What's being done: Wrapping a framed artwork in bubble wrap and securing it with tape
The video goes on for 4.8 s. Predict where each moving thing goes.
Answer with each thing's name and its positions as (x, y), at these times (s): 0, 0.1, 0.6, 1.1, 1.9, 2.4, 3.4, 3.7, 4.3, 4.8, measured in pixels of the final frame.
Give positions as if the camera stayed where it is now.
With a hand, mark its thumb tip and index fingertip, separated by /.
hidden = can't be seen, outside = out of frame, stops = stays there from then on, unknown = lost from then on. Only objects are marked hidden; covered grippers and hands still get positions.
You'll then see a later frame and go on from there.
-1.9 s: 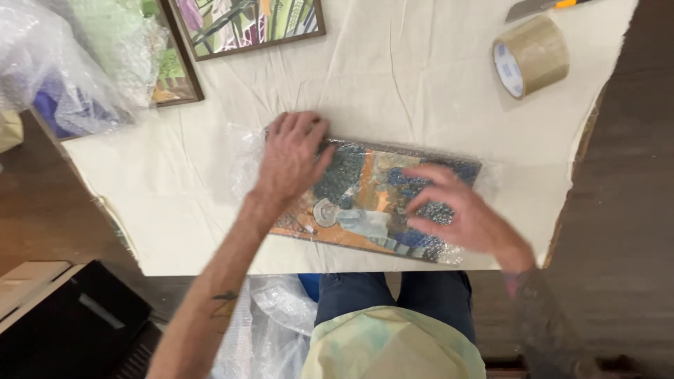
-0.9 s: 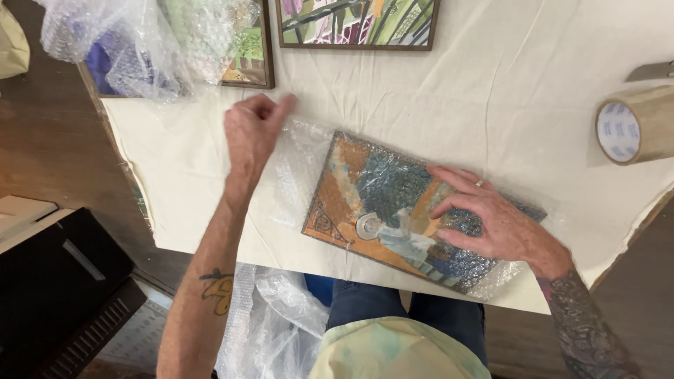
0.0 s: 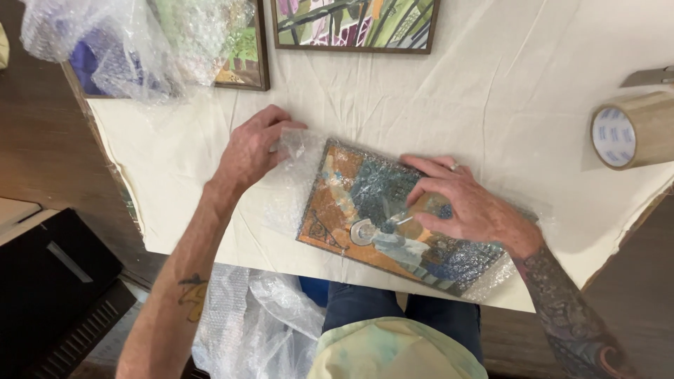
framed painting in bubble wrap: (405, 219) (404, 219) (404, 222) (405, 234) (404, 262) (404, 264) (404, 271) stops
left hand: (297, 147)/(302, 128) (300, 146)/(303, 139) (302, 148)/(314, 137) (365, 193)/(373, 183) (389, 230)/(387, 220) (393, 237)/(393, 221) (408, 236)/(409, 229) (407, 245)/(410, 239) (405, 250)/(402, 192) (405, 245)/(410, 202)
right hand: (415, 220)/(409, 208) (412, 217)/(406, 205) (409, 217)/(401, 205) (407, 233)/(400, 222) (433, 263)/(426, 252) (444, 255)/(436, 245) (460, 239)/(443, 235) (439, 220)/(426, 212) (428, 230)/(419, 226) (429, 235)/(421, 230)

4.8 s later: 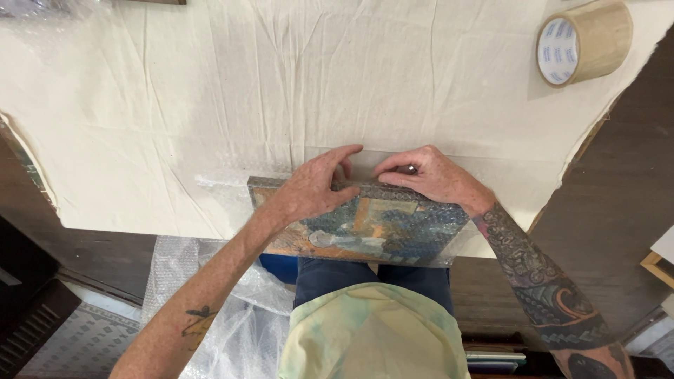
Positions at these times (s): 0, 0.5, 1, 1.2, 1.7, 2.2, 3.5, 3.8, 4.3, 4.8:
left hand: (357, 194)/(361, 149) (353, 195)/(357, 176) (356, 178)/(359, 174) (355, 173)/(357, 171) (352, 163)/(353, 162) (348, 162)/(349, 158) (255, 154)/(253, 148) (266, 172)/(265, 151) (292, 166)/(291, 153) (285, 175)/(285, 153)
right hand: (381, 180)/(372, 176) (384, 181)/(375, 167) (386, 176)/(376, 167) (387, 177)/(378, 166) (387, 164)/(379, 160) (384, 164)/(378, 157) (448, 167)/(448, 159) (445, 159)/(450, 154) (420, 172)/(421, 160) (426, 185)/(433, 166)

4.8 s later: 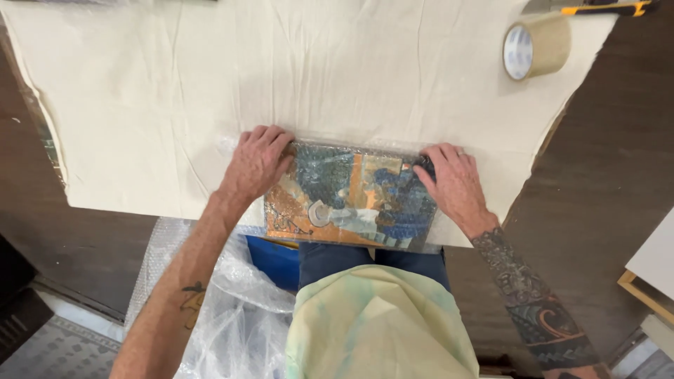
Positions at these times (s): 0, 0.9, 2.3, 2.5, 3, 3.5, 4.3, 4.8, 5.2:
left hand: (291, 160)/(292, 140) (297, 153)/(288, 147) (303, 154)/(290, 146) (296, 155)/(288, 155) (291, 153)/(283, 151) (293, 156)/(281, 157) (353, 142)/(354, 137) (347, 171)/(349, 159) (334, 166)/(344, 150)
right hand: (416, 173)/(422, 156) (417, 172)/(424, 164) (388, 157)/(381, 153) (390, 170)/(380, 150) (395, 168)/(383, 150) (393, 163)/(393, 155) (388, 154)/(398, 151) (354, 140)/(351, 135) (352, 141)/(352, 139)

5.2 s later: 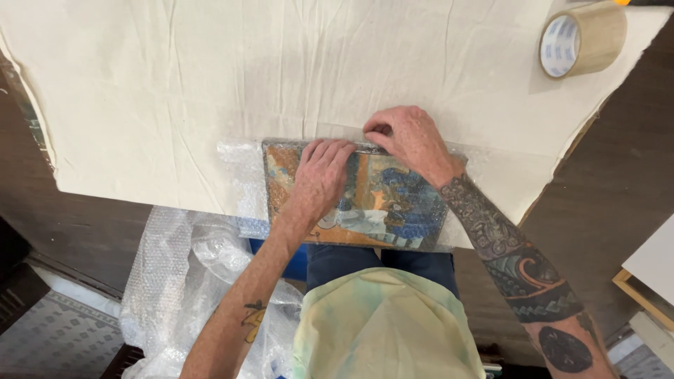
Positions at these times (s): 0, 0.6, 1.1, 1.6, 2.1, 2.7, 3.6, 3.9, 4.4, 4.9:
framed painting in bubble wrap: (358, 196) (357, 197) (357, 197) (363, 202) (365, 192) (234, 163) (316, 147) (327, 142) (327, 144) (329, 159)
left hand: (344, 162)/(356, 146) (341, 154)/(352, 150) (335, 177)/(347, 160) (349, 229)/(346, 220) (344, 242)/(337, 236) (251, 225)/(242, 220) (282, 206)/(286, 186) (288, 190)/(290, 168) (275, 212)/(272, 193) (301, 266)/(259, 247)
right hand: (365, 137)/(364, 135) (366, 161)/(363, 159) (379, 180)/(368, 167) (383, 180)/(378, 159) (367, 165)/(364, 149) (428, 170)/(419, 120) (400, 214)/(389, 144) (405, 190)/(397, 137) (419, 239)/(432, 176) (431, 241)/(443, 200)

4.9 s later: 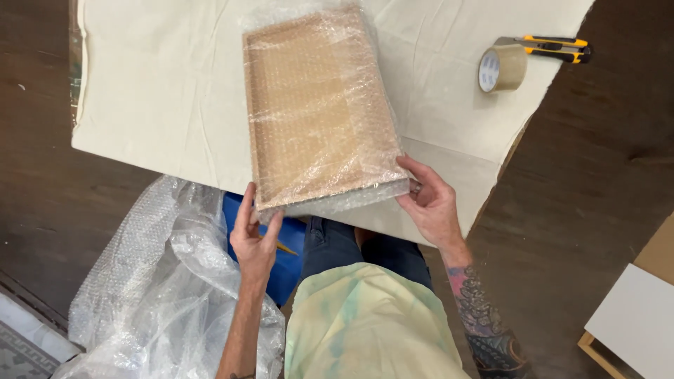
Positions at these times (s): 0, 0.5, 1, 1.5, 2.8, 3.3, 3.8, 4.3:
framed painting in bubble wrap: (319, 114) (317, 97) (348, 141) (350, 138) (363, 106) (361, 109) (355, 125) (353, 128)
left hand: (282, 213)/(249, 184) (262, 177)/(236, 161) (276, 55)/outside (328, 56)/(313, 35) (335, 19)/(334, 14) (334, 4)/(334, 2) (333, 46)/(318, 40) (313, 45)/(308, 22)
right hand: (394, 195)/(404, 159) (404, 156)/(402, 129) (475, 82)/(504, 21) (416, 90)/(423, 72) (453, 42)/(447, 29) (424, 63)/(433, 52) (420, 80)/(431, 76) (428, 72)/(434, 67)

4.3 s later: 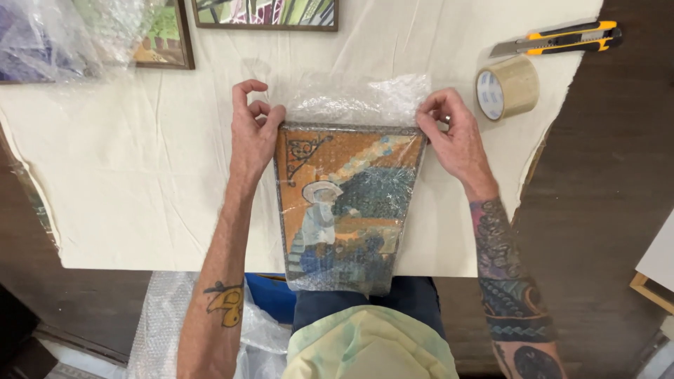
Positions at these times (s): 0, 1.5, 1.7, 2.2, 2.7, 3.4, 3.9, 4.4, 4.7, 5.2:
framed painting in bubble wrap: (345, 203) (298, 372) (258, 254) (318, 196) (340, 191) (355, 173) stops
roll of packing tape: (507, 88) (507, 88) (507, 88) (507, 88) (507, 88) (511, 91) (535, 88) (535, 94) (544, 87) (545, 93)
yellow and black utility knife: (560, 40) (560, 40) (560, 40) (560, 40) (560, 40) (554, 45) (603, 56) (651, 24) (621, 40) (614, 48)
left hand: (276, 113)/(262, 89) outside (292, 353)/(307, 340) (396, 258)/(399, 250) (415, 252)/(401, 226) (525, 59)/(478, 56) (557, 75)/(530, 30) (550, 65)/(541, 38) (558, 61)/(548, 35) (552, 111)/(541, 26)
right hand: (418, 113)/(424, 105) (470, 252)/(439, 211) (428, 212)/(395, 162) (418, 148)/(419, 128) (444, 157)/(442, 137) (549, 56)/(555, 32) (595, 73)/(596, 43) (630, 30)/(651, 16) (568, 62)/(579, 45) (578, 57)/(590, 51)

